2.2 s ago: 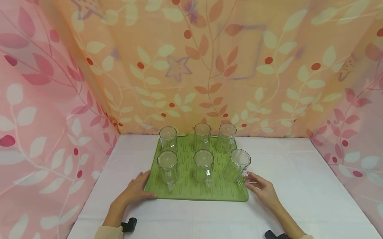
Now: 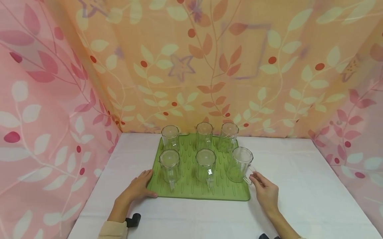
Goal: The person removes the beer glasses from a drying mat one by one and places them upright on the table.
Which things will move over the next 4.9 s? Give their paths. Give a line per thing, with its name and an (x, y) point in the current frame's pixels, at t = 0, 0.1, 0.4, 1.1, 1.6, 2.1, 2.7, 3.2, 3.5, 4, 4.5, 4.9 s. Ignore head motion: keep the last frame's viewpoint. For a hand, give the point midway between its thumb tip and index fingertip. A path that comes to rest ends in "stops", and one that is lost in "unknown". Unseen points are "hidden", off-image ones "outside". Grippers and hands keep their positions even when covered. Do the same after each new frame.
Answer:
clear glass beer mug: (240, 165) (240, 165) (238, 164) (239, 160) (240, 152) (234, 145) (226, 141) (221, 139) (217, 139) (213, 139) (209, 140) (206, 141)
right hand: (252, 176) (253, 175) (254, 173) (254, 168) (256, 163) (251, 156) (242, 151) (236, 149) (233, 149) (227, 149) (223, 150) (221, 151)

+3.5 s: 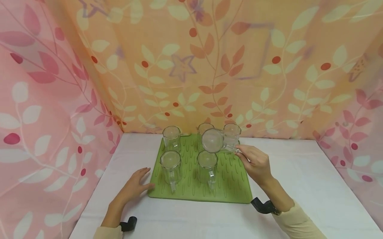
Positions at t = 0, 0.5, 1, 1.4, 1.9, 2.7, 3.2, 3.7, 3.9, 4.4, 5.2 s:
clear glass beer mug: (219, 140) (214, 141) (210, 142) (208, 143) (204, 143) (200, 145) (199, 145) stops
left hand: (150, 178) (151, 156) (161, 141) (169, 135) (179, 130) (196, 132) (199, 137) (200, 140) (199, 137) (197, 135) (194, 139)
right hand: (235, 151) (229, 150) (225, 152) (222, 153) (219, 154) (215, 156) (215, 155) (215, 156) (214, 156) (214, 157) (222, 143)

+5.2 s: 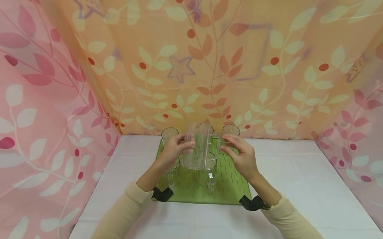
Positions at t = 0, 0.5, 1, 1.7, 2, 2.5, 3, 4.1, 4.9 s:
clear glass beer mug: (195, 147) (195, 152) (195, 158) (196, 161) (196, 161) (197, 161) (196, 161) (204, 151) (223, 134)
left hand: (193, 141) (191, 145) (191, 153) (193, 158) (193, 158) (193, 159) (193, 158) (187, 158) (163, 157)
right hand: (221, 144) (221, 144) (218, 147) (215, 152) (216, 153) (216, 154) (216, 154) (225, 148) (245, 135)

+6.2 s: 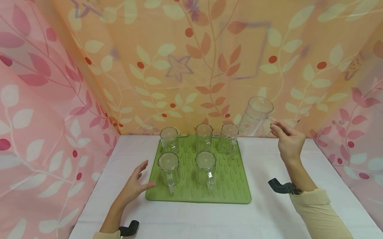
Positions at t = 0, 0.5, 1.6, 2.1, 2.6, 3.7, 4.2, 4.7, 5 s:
clear glass beer mug: (256, 118) (258, 121) (257, 134) stops
left hand: (150, 173) (152, 178) (152, 185) (153, 188) stops
right hand: (274, 123) (274, 127) (270, 138) (267, 141) (267, 143) (257, 154) (246, 162) (228, 172) (219, 179)

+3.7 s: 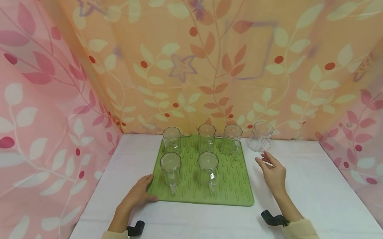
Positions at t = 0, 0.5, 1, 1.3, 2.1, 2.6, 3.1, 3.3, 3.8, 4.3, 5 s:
right hand: (260, 156) (249, 164) (231, 174) (221, 181) (208, 188) (209, 188) (217, 184) (220, 183) (224, 178) stops

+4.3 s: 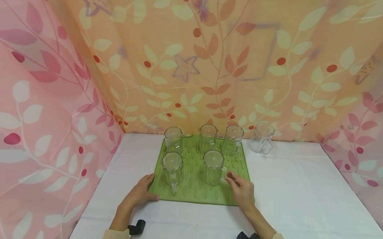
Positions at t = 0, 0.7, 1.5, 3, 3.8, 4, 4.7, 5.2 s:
clear glass beer mug: (214, 167) (212, 167) (213, 165) (213, 151) (213, 150) (213, 150) (212, 150) (210, 152)
left hand: (154, 188) (154, 188) (154, 188) (155, 188) (153, 188) (153, 188) (149, 170) (156, 152)
right hand: (226, 176) (227, 176) (228, 173) (230, 158) (229, 158) (230, 158) (230, 161) (227, 161)

